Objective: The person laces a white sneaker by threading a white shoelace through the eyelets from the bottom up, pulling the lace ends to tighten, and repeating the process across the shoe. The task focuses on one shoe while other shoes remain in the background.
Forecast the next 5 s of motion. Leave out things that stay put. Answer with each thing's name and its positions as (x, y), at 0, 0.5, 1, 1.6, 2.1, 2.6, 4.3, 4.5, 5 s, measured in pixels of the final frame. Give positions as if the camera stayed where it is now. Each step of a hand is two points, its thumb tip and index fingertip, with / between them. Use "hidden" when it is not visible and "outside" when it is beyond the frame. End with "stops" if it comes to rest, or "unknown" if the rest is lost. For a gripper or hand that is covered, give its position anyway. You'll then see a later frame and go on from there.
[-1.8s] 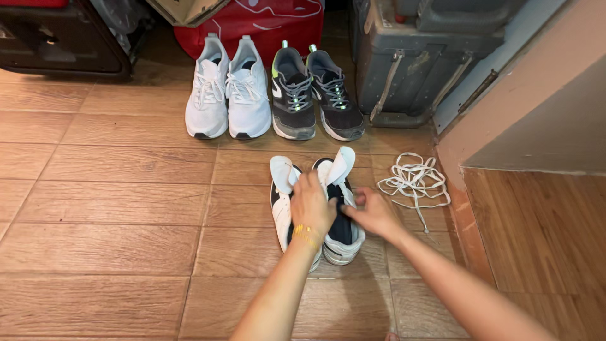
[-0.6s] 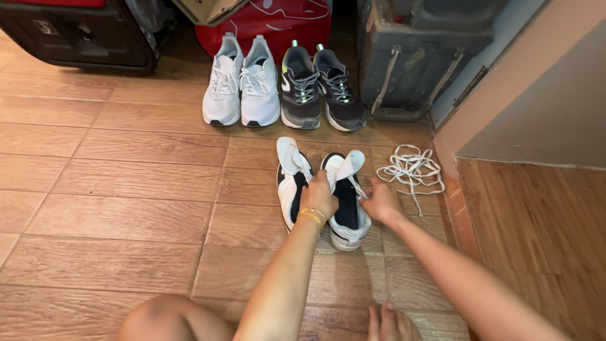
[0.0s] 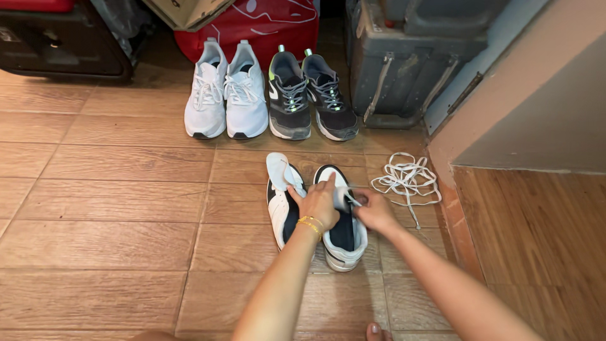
white shoelace: (405, 182) (405, 182) (405, 182) (405, 182) (405, 182) (405, 182) (387, 139) (370, 163) (416, 115)
left hand: (332, 216)/(331, 175) (340, 211)/(337, 191) (330, 210)/(340, 200) (333, 213)/(327, 199) (334, 208)/(330, 202) (336, 212)/(329, 204) (297, 147)/(302, 147) (337, 142)/(340, 141) (297, 153)/(302, 154)
right hand: (355, 211)/(352, 193) (352, 205)/(348, 184) (358, 199)/(353, 187) (346, 214)/(342, 192) (351, 209)/(353, 198) (381, 193)/(378, 189) unknown

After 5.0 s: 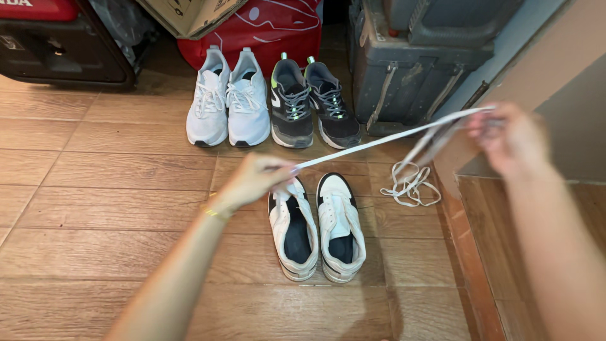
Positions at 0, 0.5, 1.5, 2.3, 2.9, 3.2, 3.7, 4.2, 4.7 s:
white shoelace: (417, 130) (427, 154) (357, 159) stops
left hand: (293, 172)/(299, 172) (240, 200)/(247, 204) (324, 177)/(327, 175) (330, 189)/(333, 183) (321, 190)/(324, 187) (325, 191)/(329, 188) (341, 204)/(327, 198) (337, 208)/(330, 195) (339, 202)/(340, 199)
right hand: (494, 110)/(486, 109) (524, 122)/(517, 119) (382, 181)/(375, 179) (366, 191)/(363, 187) (360, 195)/(359, 191) (359, 195)/(359, 191) (358, 193)/(359, 187) (359, 192)/(359, 184) (356, 192)/(356, 189)

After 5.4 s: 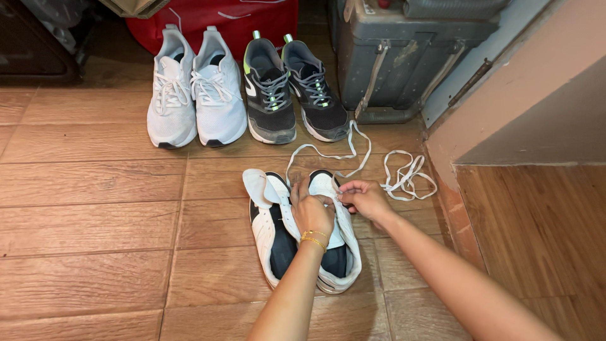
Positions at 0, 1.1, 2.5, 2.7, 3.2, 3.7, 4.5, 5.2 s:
right hand: (340, 196)/(339, 191) (340, 196)/(339, 193) (339, 221)/(338, 179) (338, 206)/(342, 172) (341, 195)/(346, 177) (339, 212)/(336, 180) (341, 212)/(341, 179) (341, 204)/(343, 205)

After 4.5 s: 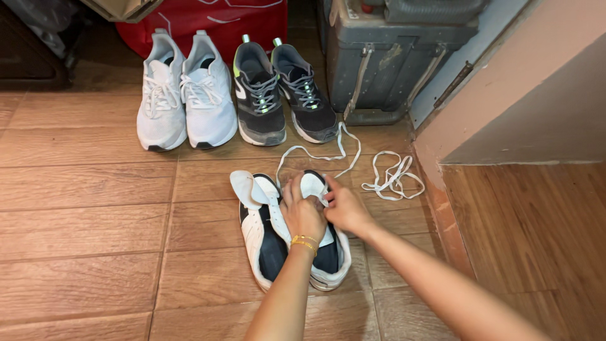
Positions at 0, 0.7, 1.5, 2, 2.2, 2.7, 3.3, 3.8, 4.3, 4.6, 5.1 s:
white sneaker with black trim: (327, 230) (320, 229) (323, 231) (325, 229) (321, 235) (322, 244) (321, 243) (319, 244) stops
white shoelace: (337, 155) (335, 157) (337, 159) (338, 156) (334, 157) (336, 159) (337, 157) (338, 158) (337, 160) (333, 165) (334, 210)
left hand: (322, 208)/(321, 206) (323, 205)/(320, 204) (317, 205)/(316, 201) (321, 198)/(322, 196) (314, 206)/(318, 201) (314, 210)/(316, 205) (315, 213)/(321, 209) (316, 215)/(320, 216) (320, 215)/(324, 214) (331, 220)/(337, 217) (364, 160)/(356, 159)
right hand: (332, 209)/(331, 177) (332, 201)/(333, 202) (331, 208)/(328, 204) (334, 206)/(331, 201) (336, 204)/(331, 200) (326, 212)/(323, 211) (319, 240)/(321, 226) (322, 247)/(333, 218) (338, 255)/(340, 244) (334, 251)/(330, 243) (326, 244)/(329, 235)

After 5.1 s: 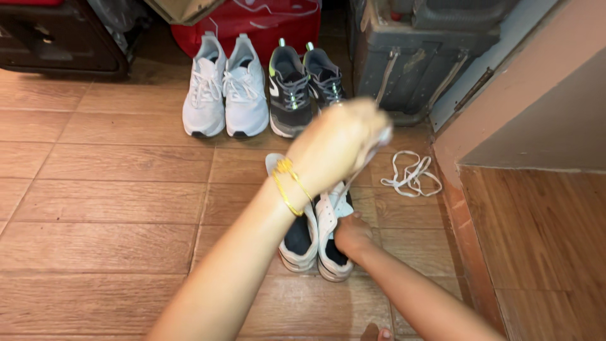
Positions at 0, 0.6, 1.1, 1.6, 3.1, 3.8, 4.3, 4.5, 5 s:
white shoelace: (354, 174) (379, 106) (346, 132) (336, 177) (342, 200) (339, 198) (404, 171) (437, 158) (379, 128)
left hand: (382, 133)/(375, 133) outside (358, 73)/(368, 77) (328, 148)/(328, 152) (343, 278)/(340, 273) (334, 264)/(326, 264) (409, 174)/(389, 185) (440, 168)/(415, 178) (401, 134)/(382, 161)
right hand: (343, 229)/(347, 221) (349, 232)/(353, 227) (362, 177)/(361, 191) (352, 176)/(349, 178) (332, 157)/(330, 147) (351, 170)/(344, 167) (340, 228)/(340, 209) (349, 228)/(342, 204) (345, 226)/(354, 202)

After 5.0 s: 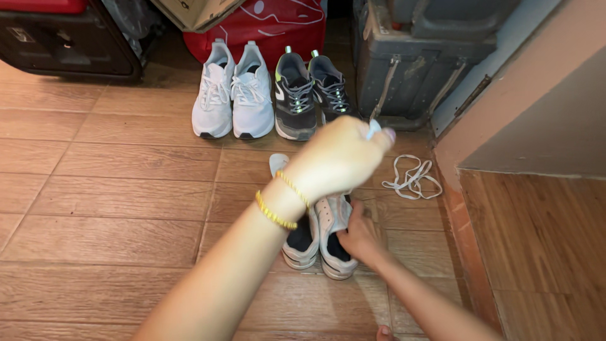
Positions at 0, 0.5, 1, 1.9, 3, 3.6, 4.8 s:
white shoelace: (372, 130) (348, 173) (350, 178) (365, 113) (402, 123) (425, 102) (329, 177)
left hand: (393, 135)/(375, 163) (406, 96)/(399, 121) (453, 30)/(435, 70) outside/(382, 14) (329, 164)/(334, 151) (330, 197)/(328, 193) (325, 201)/(325, 201)
right hand: (343, 232)/(353, 207) (311, 231)/(318, 204) (312, 231)/(321, 204) (337, 188)/(340, 182) (453, 62)/(456, 54) outside (343, 191)/(340, 190)

